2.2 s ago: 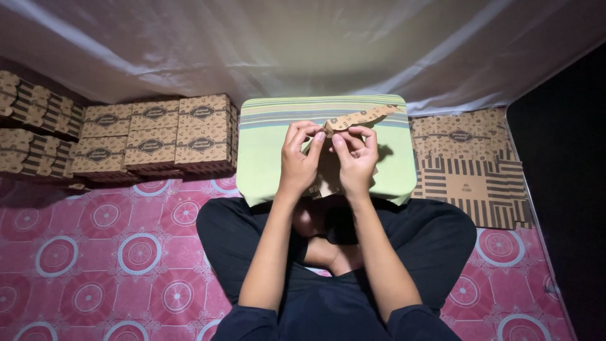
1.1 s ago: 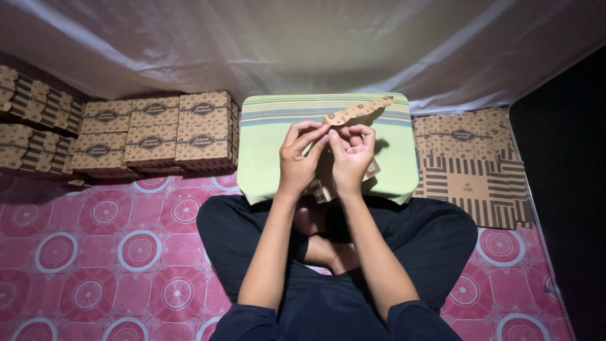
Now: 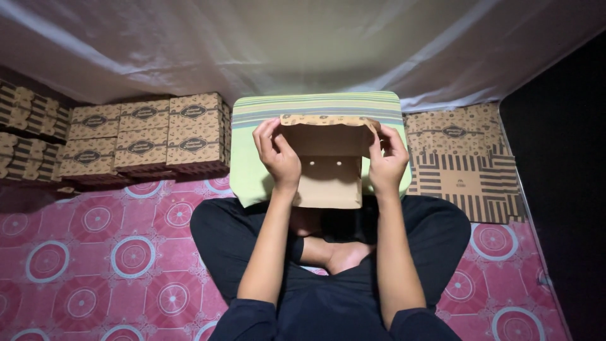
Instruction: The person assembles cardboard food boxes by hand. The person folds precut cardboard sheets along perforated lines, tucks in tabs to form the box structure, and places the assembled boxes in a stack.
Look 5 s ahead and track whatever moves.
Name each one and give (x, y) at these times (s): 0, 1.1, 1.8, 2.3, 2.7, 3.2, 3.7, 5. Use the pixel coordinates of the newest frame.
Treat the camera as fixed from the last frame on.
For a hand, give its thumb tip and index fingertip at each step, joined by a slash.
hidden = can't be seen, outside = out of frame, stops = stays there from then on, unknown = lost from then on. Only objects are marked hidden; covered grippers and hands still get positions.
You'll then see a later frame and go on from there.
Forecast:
left hand: (274, 131)/(278, 120) (340, 145)/(338, 139) (342, 147)/(345, 140) (344, 146)/(348, 140) (339, 148)/(340, 139) (342, 148)/(343, 137) (349, 154)/(354, 143) (303, 174)/(309, 156)
right hand: (373, 130)/(374, 125) (350, 143)/(350, 141) (353, 145)/(355, 143) (358, 145)/(357, 142) (355, 147)/(352, 140) (347, 145)/(350, 137) (355, 145)/(362, 129) (368, 165)/(358, 153)

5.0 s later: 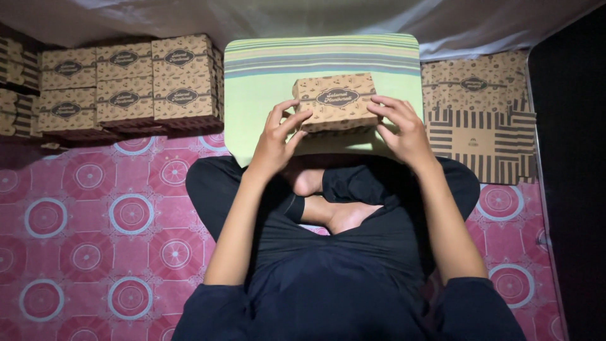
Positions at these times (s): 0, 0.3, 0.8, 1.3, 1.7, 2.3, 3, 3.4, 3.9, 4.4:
printed brown cardboard food box: (335, 102) (335, 105) (334, 105) (334, 104) (334, 105) (334, 105) (332, 105) (334, 106) (323, 109) (282, 114)
left hand: (304, 133)/(311, 112) (303, 138)/(310, 117) (300, 138)/(309, 119) (300, 137)/(308, 118) (298, 137)/(308, 119) (295, 136)/(306, 119) (293, 136)/(303, 120) (312, 141)/(302, 117) (296, 133)/(283, 118) (281, 137)/(272, 136)
right hand: (377, 123)/(367, 109) (375, 129)/(366, 113) (369, 133)/(362, 117) (368, 134)/(361, 118) (369, 134)/(360, 118) (367, 136)/(360, 121) (365, 136)/(359, 122) (359, 142)/(367, 116) (359, 136)/(370, 115) (311, 141)/(327, 116)

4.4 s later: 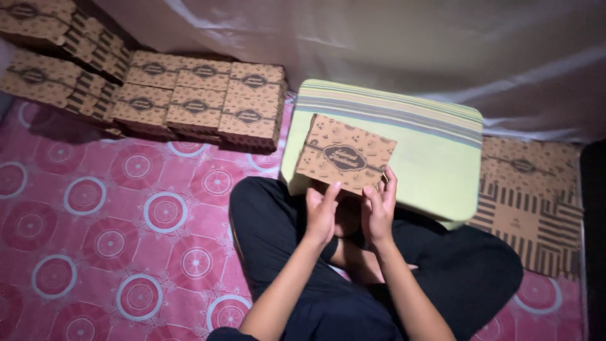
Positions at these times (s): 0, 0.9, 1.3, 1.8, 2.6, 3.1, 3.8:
printed brown cardboard food box: (346, 156) (143, 62) stops
left hand: (341, 178)/(330, 174) (134, 72)/(140, 79) (134, 68)/(139, 82) (169, 78)/(144, 76) (336, 151)/(330, 133) (336, 156)/(330, 139) (333, 155)/(328, 139)
right hand: (367, 187)/(385, 167) (419, 164)/(424, 158) (420, 165)/(420, 160) (417, 166)/(419, 161) (474, 198)/(500, 188) (471, 180)/(498, 168) (495, 183)/(503, 182)

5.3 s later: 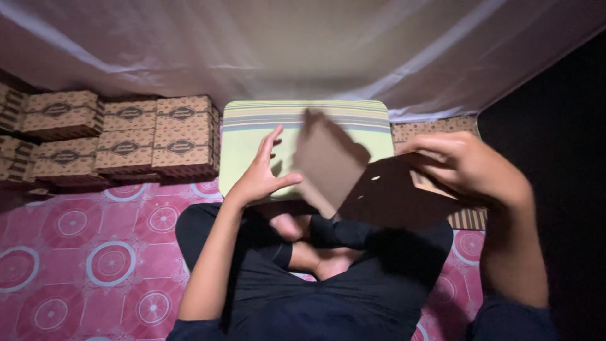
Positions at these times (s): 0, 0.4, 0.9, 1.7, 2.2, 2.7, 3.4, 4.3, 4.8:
flat precut cardboard box sheet: (365, 178) (315, 147) (317, 151) (311, 148) (315, 148) (315, 148) (314, 149) (334, 149) (337, 149)
left hand: (300, 178)/(280, 127) (261, 157)/(261, 156) (245, 163)/(239, 144) (273, 158)/(252, 141) (267, 157)/(247, 132) (275, 130)/(252, 116) (264, 187)/(248, 175) (315, 130)/(296, 116) (349, 187)/(316, 153)
right hand: (412, 168)/(401, 157) (415, 70)/(411, 65) (369, 156)/(374, 148) (345, 135)/(350, 118) (346, 135)/(352, 120) (348, 136)/(352, 121) (348, 136)/(353, 121) (358, 130)/(359, 124) (356, 135)/(367, 123)

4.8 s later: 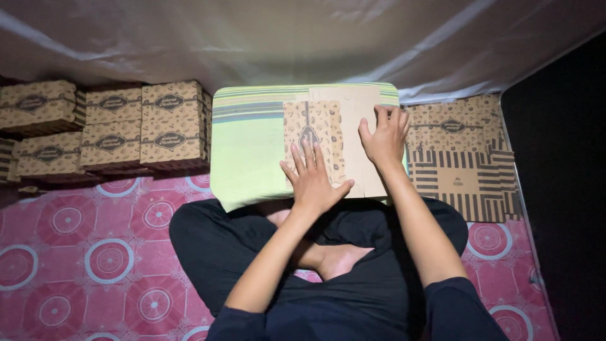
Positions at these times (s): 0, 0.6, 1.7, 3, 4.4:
flat precut cardboard box sheet: (339, 142) (339, 141) (310, 141) (301, 143) (280, 142)
left hand: (353, 185)/(315, 146) (311, 168)/(315, 131) (319, 187)/(316, 176) (300, 163)/(290, 138) (268, 146)/(266, 129)
right hand: (362, 122)/(375, 109) (368, 120)/(379, 111) (358, 132)/(374, 112) (323, 108)/(343, 89) (290, 178)/(287, 154)

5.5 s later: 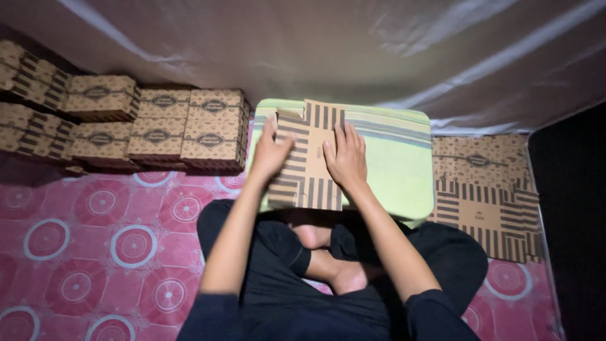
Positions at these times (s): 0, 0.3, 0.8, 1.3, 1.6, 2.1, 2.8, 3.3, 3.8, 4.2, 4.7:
flat precut cardboard box sheet: (309, 155) (306, 154) (307, 158) (309, 157) (309, 159) (335, 160) (341, 162) stops
left hand: (299, 140)/(275, 117) (291, 127)/(287, 105) (303, 147)/(289, 128) (303, 148)/(282, 127) (293, 147)/(275, 125) (333, 180)/(325, 141) (280, 187)/(284, 176) (291, 180)/(276, 163) (268, 193)/(262, 167) (260, 196)/(268, 173) (269, 181)/(273, 176)
right hand: (324, 144)/(336, 125) (324, 143)/(334, 127) (318, 128)/(338, 109) (319, 191)/(335, 170) (320, 227)/(335, 192) (369, 197)/(392, 178) (323, 209)/(321, 184) (299, 184)/(309, 166) (317, 185)/(324, 167) (317, 185)/(323, 168) (331, 209)/(331, 180)

